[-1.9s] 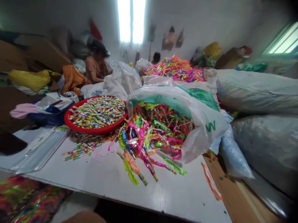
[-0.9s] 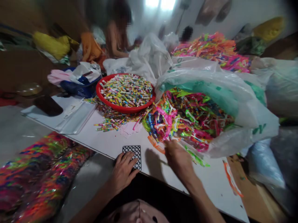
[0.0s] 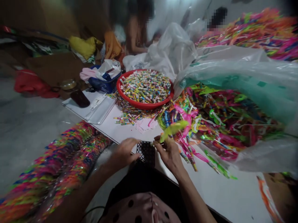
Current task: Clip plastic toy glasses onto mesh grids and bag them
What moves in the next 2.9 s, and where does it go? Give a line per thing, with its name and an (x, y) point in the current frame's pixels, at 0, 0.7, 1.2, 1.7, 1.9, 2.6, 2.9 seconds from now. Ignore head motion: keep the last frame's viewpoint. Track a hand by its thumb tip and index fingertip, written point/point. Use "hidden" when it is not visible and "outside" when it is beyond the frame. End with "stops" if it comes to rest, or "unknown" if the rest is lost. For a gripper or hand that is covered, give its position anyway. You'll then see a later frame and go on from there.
black mesh grid: (146, 154) hidden hidden (148, 150) (151, 151) stops
yellow-green toy glasses: (171, 131) (149, 131) (143, 135) (142, 128) stops
pink toy glasses: hidden hidden hidden (176, 112) (144, 126) (142, 174) (140, 169)
left hand: (143, 155)/(144, 143) (148, 163)/(149, 155) (148, 161)/(149, 154) (143, 158)/(144, 151) (136, 143)/(135, 139) (146, 146)/(146, 141) (148, 140)/(146, 141)
right hand: (154, 142)/(153, 141) (145, 143)/(144, 142) (146, 141)/(146, 141) (149, 119)/(147, 120) (147, 115)/(144, 115) (146, 167)/(143, 154) (147, 171)/(143, 162)

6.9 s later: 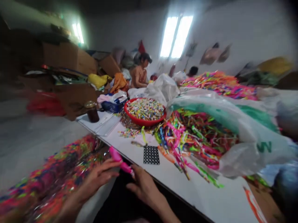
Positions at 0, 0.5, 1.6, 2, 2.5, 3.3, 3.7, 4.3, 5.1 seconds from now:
black mesh grid: (151, 155) (151, 155) (151, 155) (151, 155) (151, 155) (151, 155) (150, 153) (149, 150) (151, 145)
pink toy glasses: (120, 161) (163, 152) (154, 153) (147, 150) (139, 145) stops
yellow-green toy glasses: hidden hidden hidden hidden hidden (157, 141) (162, 147) (146, 150) (137, 140)
right hand: (128, 187)/(128, 170) (161, 161)/(159, 162) (149, 151)/(147, 153) (149, 150)/(148, 148) (160, 131)/(158, 131) (165, 158)/(161, 153) (161, 155)/(160, 155) (147, 156)/(144, 155) (145, 150)/(143, 150)

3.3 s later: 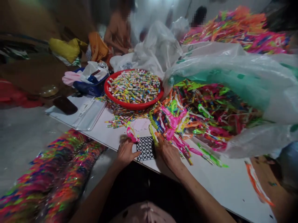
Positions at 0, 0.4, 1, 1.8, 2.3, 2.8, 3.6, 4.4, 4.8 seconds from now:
black mesh grid: (146, 149) (145, 149) (144, 144) (146, 138) (144, 143) (142, 145) (144, 143) (140, 144) (141, 143)
yellow-green toy glasses: (153, 133) (160, 143) (140, 146) (127, 134) (124, 136) stops
pink toy glasses: hidden hidden hidden hidden hidden (154, 138) (131, 146) (127, 144) (127, 144)
pink toy glasses: hidden hidden hidden hidden hidden hidden hidden (159, 161) (146, 173)
yellow-green toy glasses: hidden hidden hidden hidden hidden hidden hidden (144, 145) (152, 149)
left hand: (139, 152)/(137, 143) (140, 151)/(136, 143) (137, 152)/(137, 145) (135, 147)/(136, 140) (137, 150)/(133, 142) (136, 152)/(132, 143) (133, 152)/(134, 148) (132, 152)/(132, 147) (136, 174)/(133, 171)
right hand: (165, 148)/(160, 141) (160, 146)/(159, 145) (143, 148)/(139, 146) (140, 142)/(138, 141) (154, 115)/(153, 115) (162, 155)/(163, 148) (138, 151)/(136, 148) (155, 129)/(152, 130) (161, 139)/(158, 137)

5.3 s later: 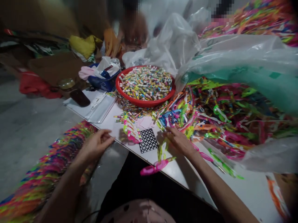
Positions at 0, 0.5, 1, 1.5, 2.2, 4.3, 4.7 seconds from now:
yellow-green toy glasses: (162, 151) (182, 116) (148, 147) (134, 142) stops
left hand: (117, 137)/(114, 134) (134, 118)/(129, 108) (140, 118)/(137, 111) (142, 114)/(138, 112) (118, 146)/(120, 143) unknown
right hand: (166, 136)/(162, 134) (182, 129)/(182, 128) (143, 147)/(142, 146) (150, 159)/(148, 157) (151, 167)/(147, 161) unknown

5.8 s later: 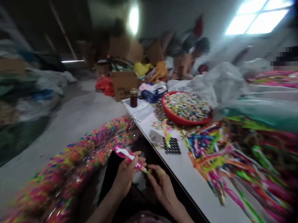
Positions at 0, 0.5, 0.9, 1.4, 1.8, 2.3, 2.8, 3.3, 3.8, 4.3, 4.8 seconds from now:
pink toy glasses: (129, 157) (210, 174) (190, 146) (186, 149) (172, 144) (174, 143) (174, 147) stops
yellow-green toy glasses: hidden hidden hidden hidden hidden (203, 134) (198, 137) (204, 141) (194, 137) (187, 135) (187, 135)
blue toy glasses: hidden hidden hidden hidden hidden (199, 143) (199, 143) (199, 143) (199, 143) (199, 143) (186, 142)
left hand: (141, 155)/(142, 151) (204, 175)/(209, 167) (179, 121)/(173, 114) (182, 125)/(177, 120) (188, 127)/(181, 120) (188, 125)/(181, 122) (190, 131)/(185, 128) (186, 121)/(183, 120) (193, 131)/(189, 126) (181, 128)/(183, 127) (184, 126)/(182, 122)
right hand: (149, 174)/(147, 169) (191, 171)/(187, 169) (175, 152)/(173, 151) (173, 153)/(171, 151) (169, 151)/(168, 149) (169, 149)/(169, 149) (191, 151)/(187, 152) (190, 150)/(192, 147) (176, 146)/(174, 143) (186, 140)/(185, 140) (191, 158)/(191, 150)

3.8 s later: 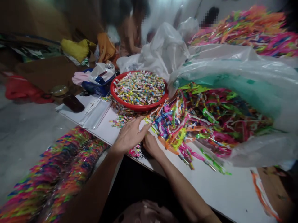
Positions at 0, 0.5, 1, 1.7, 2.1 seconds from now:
yellow-green toy glasses: (151, 128) (140, 135) (140, 135) hidden hidden
blue toy glasses: (160, 128) (160, 128) (150, 130) (152, 124) (162, 139)
left hand: (148, 123)/(144, 117) (136, 124)/(139, 120) (137, 121)/(135, 115) (136, 126)/(141, 119) (137, 125)/(141, 119)
right hand: (143, 138)/(141, 136) (150, 128)/(149, 128) (159, 143)/(157, 135) (150, 137)/(153, 130) (149, 139)/(149, 138)

